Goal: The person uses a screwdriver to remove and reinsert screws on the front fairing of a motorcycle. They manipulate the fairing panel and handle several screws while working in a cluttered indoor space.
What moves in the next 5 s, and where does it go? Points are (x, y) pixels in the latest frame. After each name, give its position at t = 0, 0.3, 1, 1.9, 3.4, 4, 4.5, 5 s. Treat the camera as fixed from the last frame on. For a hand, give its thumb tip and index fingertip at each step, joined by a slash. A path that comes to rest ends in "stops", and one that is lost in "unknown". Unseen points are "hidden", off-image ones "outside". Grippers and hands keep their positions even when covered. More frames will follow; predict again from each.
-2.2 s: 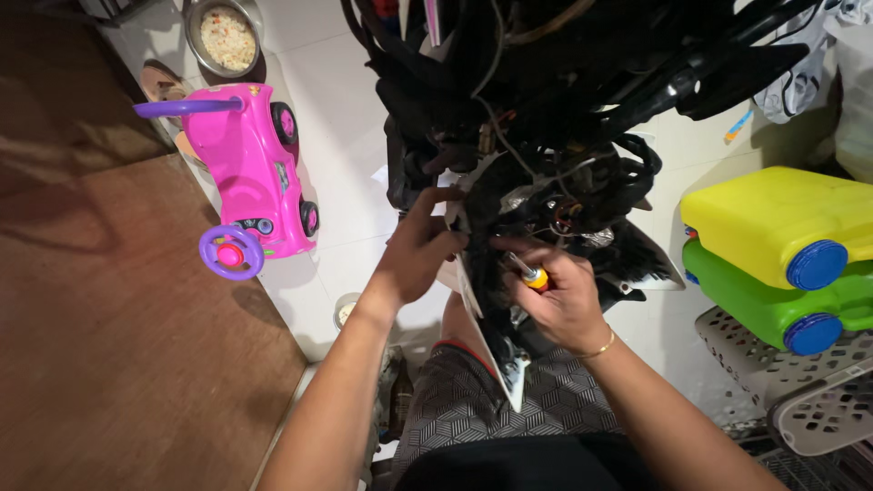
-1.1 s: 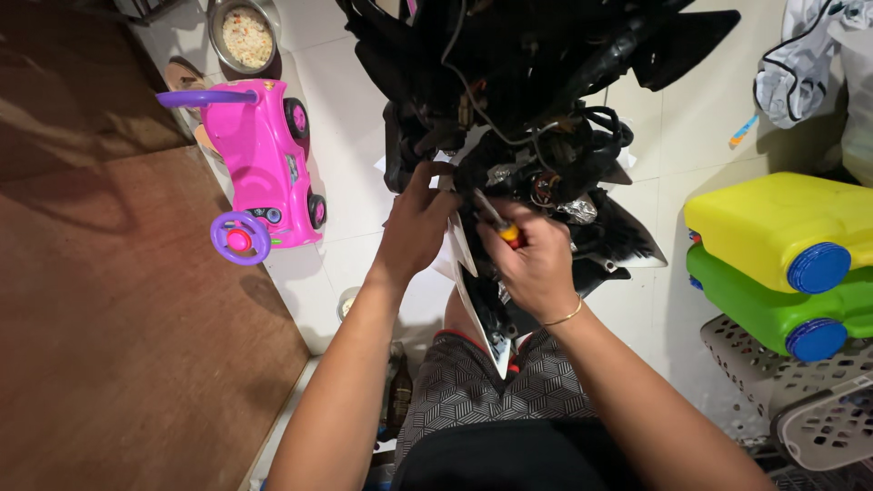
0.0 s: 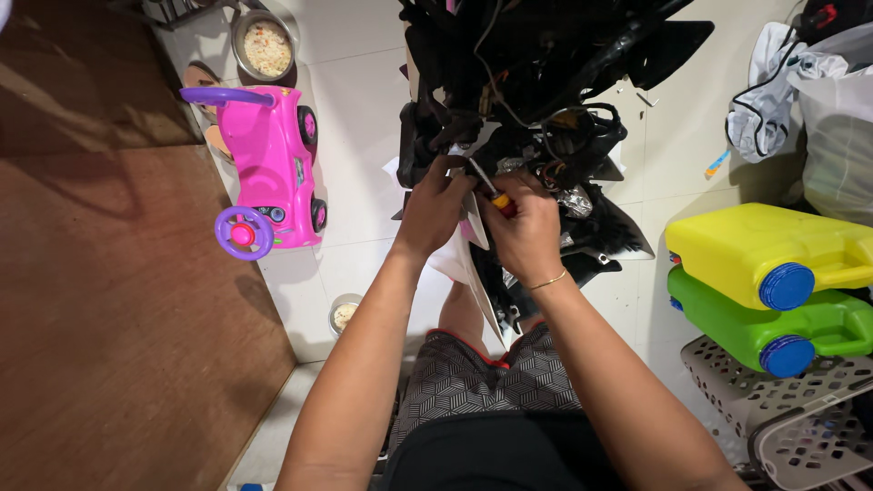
red and yellow screwdriver: (498, 198) (500, 197) (514, 205) (539, 223) (529, 220) (533, 215) (524, 223) (524, 228)
white and black headlight fairing: (546, 225) (550, 226) (556, 231) (555, 239) (536, 242) (542, 242) (544, 235) (544, 233)
left hand: (465, 177)/(463, 167) (459, 184)/(464, 171) (486, 253)/(470, 171) (492, 251)/(475, 176) (492, 251)/(479, 192) (495, 252)/(481, 187) stops
right hand: (479, 199)/(489, 184) (482, 197)/(493, 183) (505, 212)/(516, 187) (537, 234)/(538, 211) (522, 233)/(529, 208) (526, 225)/(538, 205) (518, 232)/(528, 212) (517, 239)/(526, 215)

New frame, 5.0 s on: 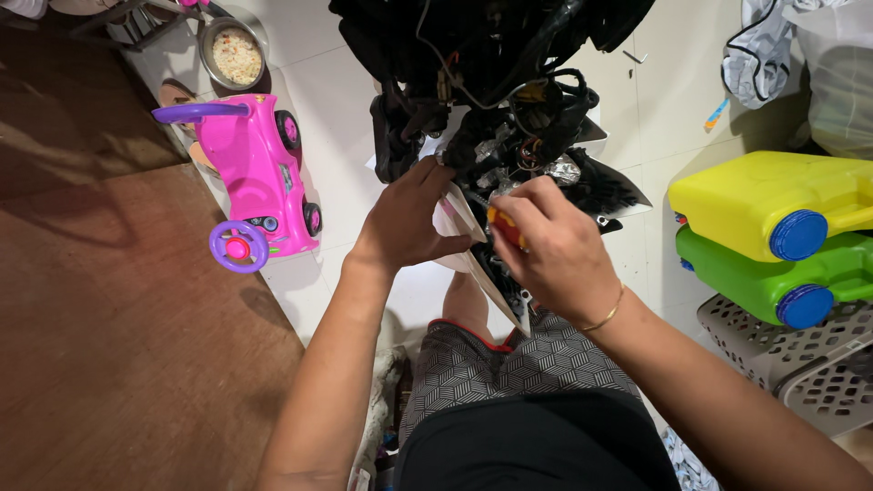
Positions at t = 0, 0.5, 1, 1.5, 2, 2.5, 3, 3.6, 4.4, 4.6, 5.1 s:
red and yellow screwdriver: (495, 215) (496, 215) (485, 204) (481, 202) (497, 217) (500, 219) (506, 215) (513, 216) (505, 204) (511, 209) (511, 201)
white and black headlight fairing: (524, 215) (524, 216) (523, 213) (522, 210) (530, 201) (535, 192) (524, 200) (522, 211) (519, 203) stops
left hand: (472, 241)/(454, 169) (471, 243)/(456, 168) (469, 243)/(452, 169) (469, 242)/(459, 168) (473, 244)/(457, 173) (477, 244)/(461, 173) (485, 240)/(468, 172) (410, 191)/(419, 203) (460, 176)/(452, 188) stops
right hand: (491, 228)/(495, 202) (494, 224)/(495, 200) (496, 221)/(487, 205) (500, 223)/(486, 202) (493, 246)/(512, 213) (499, 252)/(521, 219) (495, 233)/(532, 223) (511, 230)/(536, 218) (502, 218)/(530, 216) (507, 217)/(533, 206) (507, 215)/(536, 211)

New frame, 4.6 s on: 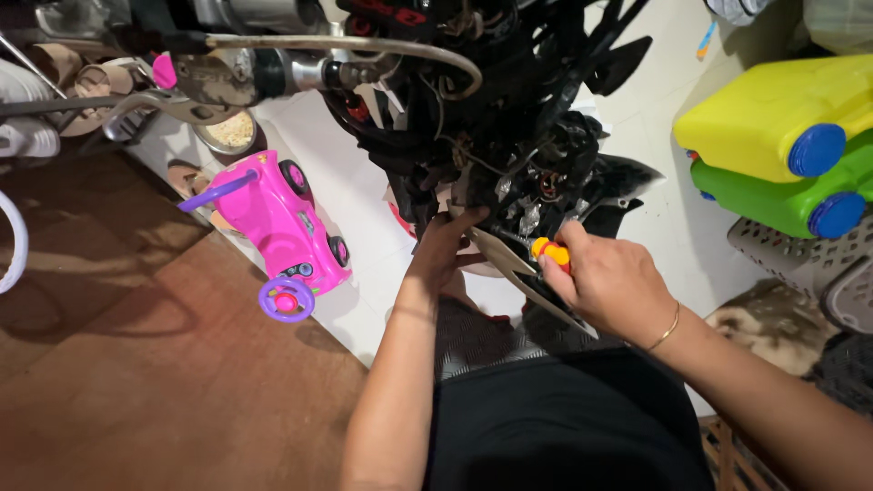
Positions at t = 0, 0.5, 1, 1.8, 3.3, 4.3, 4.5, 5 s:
right hand: (542, 258)/(562, 240) (542, 258)/(568, 250) (535, 252)/(558, 243) (540, 257)/(564, 249) (543, 249)/(560, 230) (533, 225)/(547, 255) (545, 255)/(558, 236) (537, 227)/(549, 244)

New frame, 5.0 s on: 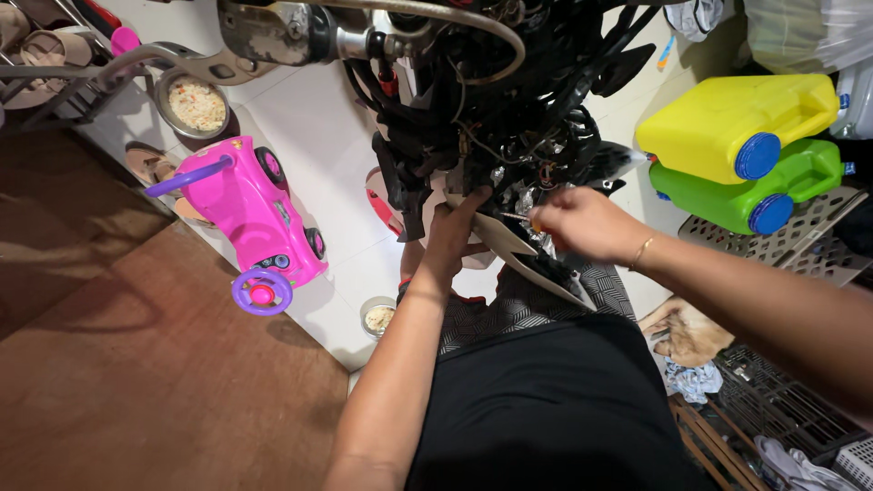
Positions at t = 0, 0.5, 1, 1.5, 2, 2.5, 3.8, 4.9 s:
right hand: (534, 214)/(543, 231) (530, 220)/(546, 233) (531, 220)/(553, 228) (537, 239)/(557, 226) (535, 236)/(551, 225) (542, 235)/(548, 215) (537, 231)/(544, 212) (519, 215)/(538, 219)

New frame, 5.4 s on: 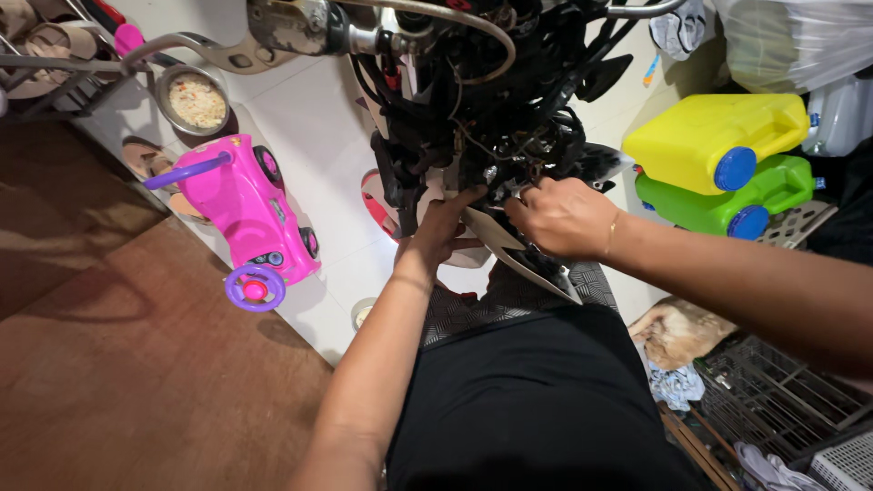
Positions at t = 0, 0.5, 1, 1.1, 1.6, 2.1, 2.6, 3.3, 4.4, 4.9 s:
red and yellow screwdriver: (510, 209) (515, 211) (516, 214) (519, 211) (517, 212) (521, 212) (524, 208) (525, 206) (604, 127) (617, 175)
left hand: (479, 191)/(477, 201) (480, 190)/(476, 200) (480, 192)/(480, 196) (482, 190)/(480, 201) (482, 190)/(479, 202) (482, 192)/(482, 194) (482, 190)/(481, 198) (481, 189)/(480, 202) (443, 218)/(452, 218) (434, 230)/(452, 212)
right hand: (522, 222)/(520, 207) (520, 205)/(519, 208) (516, 227)/(522, 210) (518, 222)/(525, 219) (535, 227)/(528, 210) (514, 221)/(525, 220) (513, 215)/(521, 215) (509, 213)/(520, 217) (599, 156)/(598, 145) (601, 204)/(604, 189)

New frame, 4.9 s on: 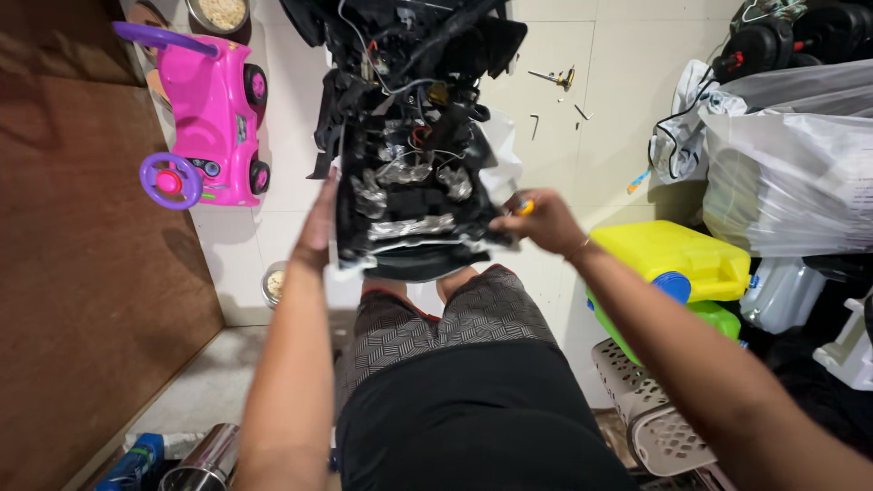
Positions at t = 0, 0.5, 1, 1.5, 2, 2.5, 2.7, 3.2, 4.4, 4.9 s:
red and yellow screwdriver: (524, 209) (460, 276) (429, 290) (414, 291) (482, 301) (491, 282) (474, 281) (421, 292) (371, 228) (403, 234)
white and black headlight fairing: (412, 198) (371, 218) (357, 217) (360, 205) (387, 228) (368, 230) (354, 221) (326, 210) (306, 204) (306, 204)
left hand: (330, 177)/(364, 178) (322, 137)/(343, 148) (319, 133)/(342, 141) (303, 132)/(331, 143) (314, 174)/(333, 194) (280, 196)/(299, 233) (269, 182)/(289, 217) (251, 148)/(272, 186) (275, 268)/(301, 259) (283, 291)/(282, 274)
right hand: (497, 229)/(510, 219) (430, 291)/(445, 294) (401, 296)/(408, 309) (391, 299)/(397, 308) (453, 305)/(465, 317) (465, 291)/(476, 303) (453, 293)/(453, 297) (401, 302)/(400, 301) (392, 260)/(367, 232) (389, 247)/(391, 234)

